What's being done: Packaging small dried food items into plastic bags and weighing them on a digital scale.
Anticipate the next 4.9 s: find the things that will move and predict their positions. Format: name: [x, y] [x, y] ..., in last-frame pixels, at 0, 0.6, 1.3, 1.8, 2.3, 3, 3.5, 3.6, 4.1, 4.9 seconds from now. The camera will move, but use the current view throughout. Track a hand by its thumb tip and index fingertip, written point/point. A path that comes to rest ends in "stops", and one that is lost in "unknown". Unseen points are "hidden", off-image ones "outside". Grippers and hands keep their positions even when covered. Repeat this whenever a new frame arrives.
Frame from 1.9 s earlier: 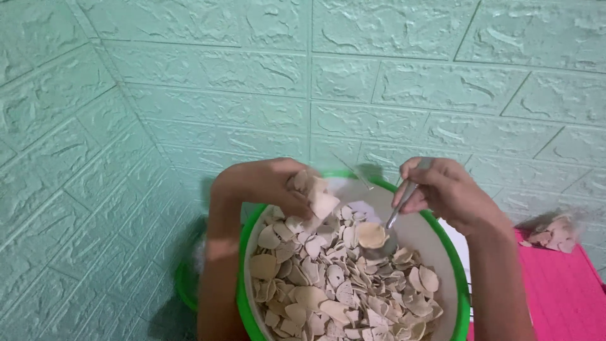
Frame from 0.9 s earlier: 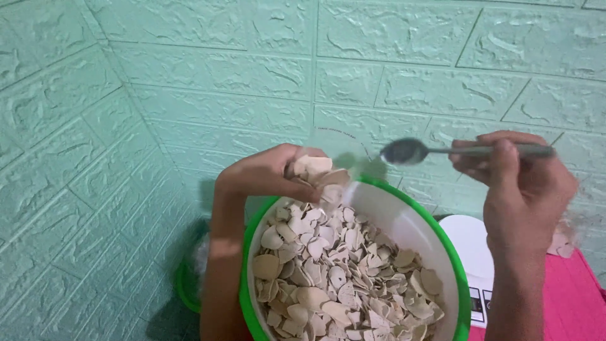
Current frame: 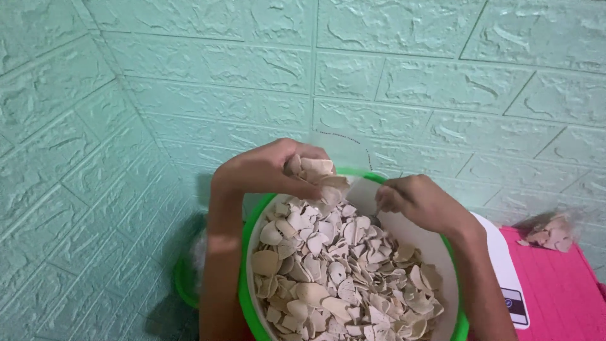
metal spoon: [375, 218] [382, 227] [385, 244] [388, 253] [388, 250] [383, 234] [394, 158] [396, 152] [381, 197] [386, 217]
clear plastic bag of dried chips: [324, 172] [325, 174] [324, 176] [324, 176] [324, 157] [317, 150] [321, 190] stops
left hand: [321, 203]/[342, 178] [323, 206]/[340, 183] [322, 202]/[341, 179] [321, 202]/[338, 181] [322, 180]/[331, 159] [321, 181]/[324, 150] [310, 212]/[326, 196] [312, 209]/[328, 194] [308, 218]/[323, 199] [305, 215]/[330, 190]
right hand: [382, 189]/[376, 193] [384, 181]/[381, 201] [369, 203]/[387, 233] [374, 209]/[383, 238] [379, 204]/[380, 222] [393, 182]/[382, 193] [455, 145]/[445, 147] [462, 145]/[448, 147] [397, 183]/[385, 186] [384, 178]/[382, 200]

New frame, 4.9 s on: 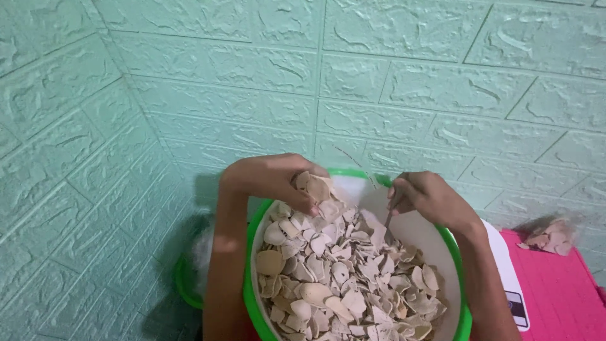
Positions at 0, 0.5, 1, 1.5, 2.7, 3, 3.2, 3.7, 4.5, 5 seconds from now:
metal spoon: [389, 218] [394, 220] [399, 202] [382, 160] [387, 226] [391, 225] [394, 234] [401, 217] [403, 161] [432, 158]
clear plastic bag of dried chips: [325, 191] [326, 191] [323, 190] [326, 191] [319, 140] [322, 143] [322, 144] [324, 152] [323, 196] [328, 163]
left hand: [311, 214]/[335, 191] [313, 216]/[334, 193] [314, 211]/[319, 207] [318, 211]/[308, 208] [326, 165]/[337, 131] [328, 167]/[338, 137] [328, 166]/[339, 136] [326, 173]/[338, 151] [312, 219]/[316, 211] [324, 178]/[341, 169]
right hand: [388, 180]/[385, 201] [404, 179]/[397, 193] [433, 162]/[418, 166] [438, 158]/[421, 153] [391, 183]/[389, 205] [384, 195]/[385, 214] [392, 188]/[390, 208] [426, 164]/[410, 180] [462, 151]/[444, 154] [493, 137]/[471, 149]

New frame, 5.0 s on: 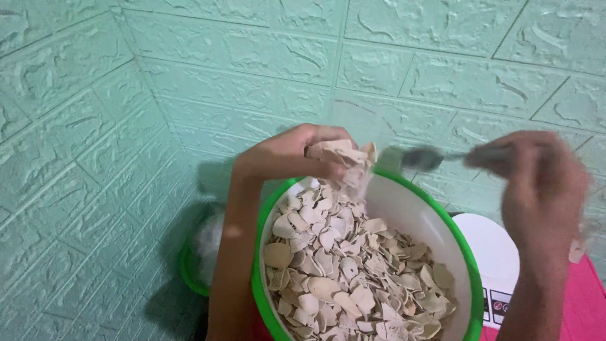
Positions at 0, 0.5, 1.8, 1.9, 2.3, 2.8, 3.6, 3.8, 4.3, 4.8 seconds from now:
metal spoon: [454, 156] [395, 211] [405, 221] [406, 215] [417, 186] [393, 160] [414, 204] [399, 211] [402, 212] [409, 221]
clear plastic bag of dried chips: [347, 157] [347, 156] [339, 180] [338, 183] [332, 194] [344, 187] [322, 119] stops
left hand: [343, 172]/[358, 163] [346, 168]/[357, 167] [338, 188]/[339, 162] [335, 194]/[340, 173] [332, 210]/[326, 205] [338, 203]/[314, 192] [327, 116]/[331, 123] [322, 107]/[302, 98] [323, 110]/[298, 95] [337, 131]/[329, 95]
right hand: [524, 138]/[498, 149] [404, 194]/[397, 206] [419, 176]/[409, 194] [425, 173]/[412, 185] [467, 160]/[449, 163] [460, 156]/[432, 158] [428, 184]/[416, 187] [403, 196]/[393, 200] [407, 181]/[405, 207] [412, 174]/[410, 203]

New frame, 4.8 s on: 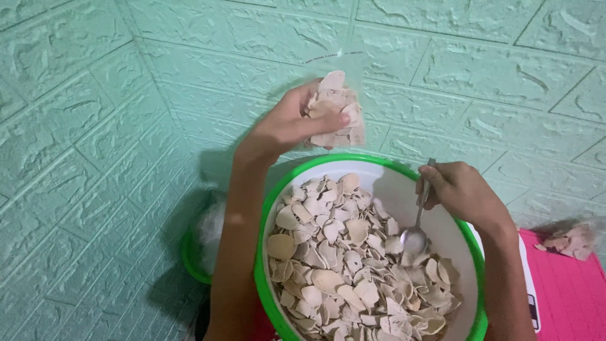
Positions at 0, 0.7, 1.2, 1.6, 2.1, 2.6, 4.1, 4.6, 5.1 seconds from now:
metal spoon: [419, 216] [411, 203] [437, 208] stops
clear plastic bag of dried chips: [335, 108] [334, 109] [340, 118] [375, 173] [388, 178] [385, 186] [540, 240] [489, 248] [491, 245]
left hand: [350, 120]/[340, 82] [350, 123]/[328, 84] [348, 130]/[346, 124] [372, 189]/[378, 174] [385, 201]/[378, 186] [390, 193]/[381, 187] [352, 204]/[366, 181] [344, 203]/[357, 173] [329, 199]/[348, 175]
right hand: [423, 167]/[420, 197] [430, 165]/[420, 185] [456, 149]/[456, 147] [405, 213]/[430, 157] [404, 198]/[412, 174] [394, 204]/[382, 185] [535, 239]/[527, 239] [505, 244]/[509, 235] [535, 234]/[535, 231]

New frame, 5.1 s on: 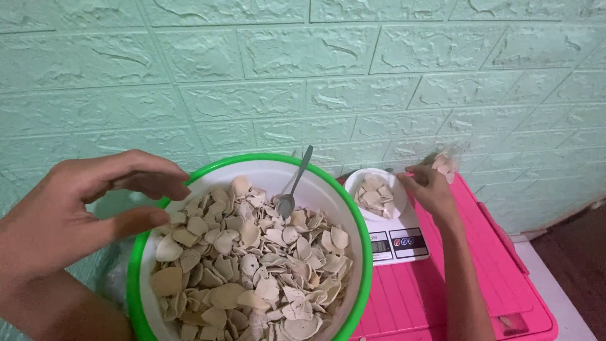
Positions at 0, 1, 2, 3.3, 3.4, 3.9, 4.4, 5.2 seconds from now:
clear plastic bag of dried chips: [376, 195] [383, 191] [417, 171] [411, 168] stops
left hand: [167, 217]/[184, 186] [181, 221]/[196, 185] [193, 218]/[207, 191] [198, 219]/[211, 201] [196, 220]/[209, 201] [174, 220]/[192, 187] [113, 195]/[114, 175] [174, 284]/[162, 282]
right hand: [400, 174]/[403, 171] [401, 176]/[400, 178] [442, 166]/[440, 163] [422, 178]/[429, 174] [423, 178]/[429, 176] [449, 170]/[452, 171] [292, 168]/[302, 162] [292, 149]/[295, 149]

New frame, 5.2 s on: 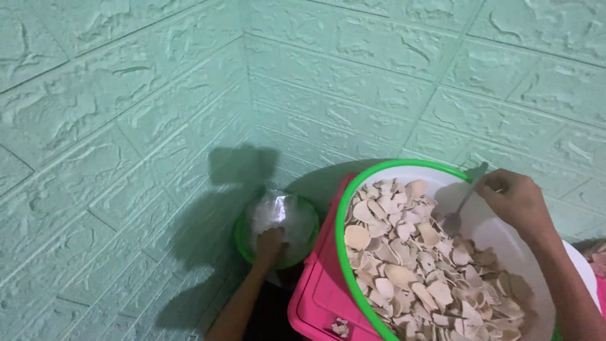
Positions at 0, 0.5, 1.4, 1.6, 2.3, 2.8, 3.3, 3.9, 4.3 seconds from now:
empty clear plastic bag: [276, 210] [270, 216] [479, 189] [499, 195] [449, 198] [448, 206] [478, 193] [480, 206] [475, 202]
left hand: [288, 244]/[281, 238] [275, 222]/[278, 211] [513, 185]/[535, 164] [503, 200]/[541, 190] [503, 200]/[510, 180] [487, 201]/[499, 177] [474, 193]/[462, 183] [462, 186]/[458, 190] [463, 183]/[458, 183]
right hand: [481, 185]/[479, 186] [476, 188]/[476, 191] [511, 186]/[503, 163] [499, 200]/[495, 190] [470, 218]/[467, 205] [471, 221]/[468, 203] [515, 190]/[517, 187] [536, 179]/[527, 187] [522, 193]/[529, 188]

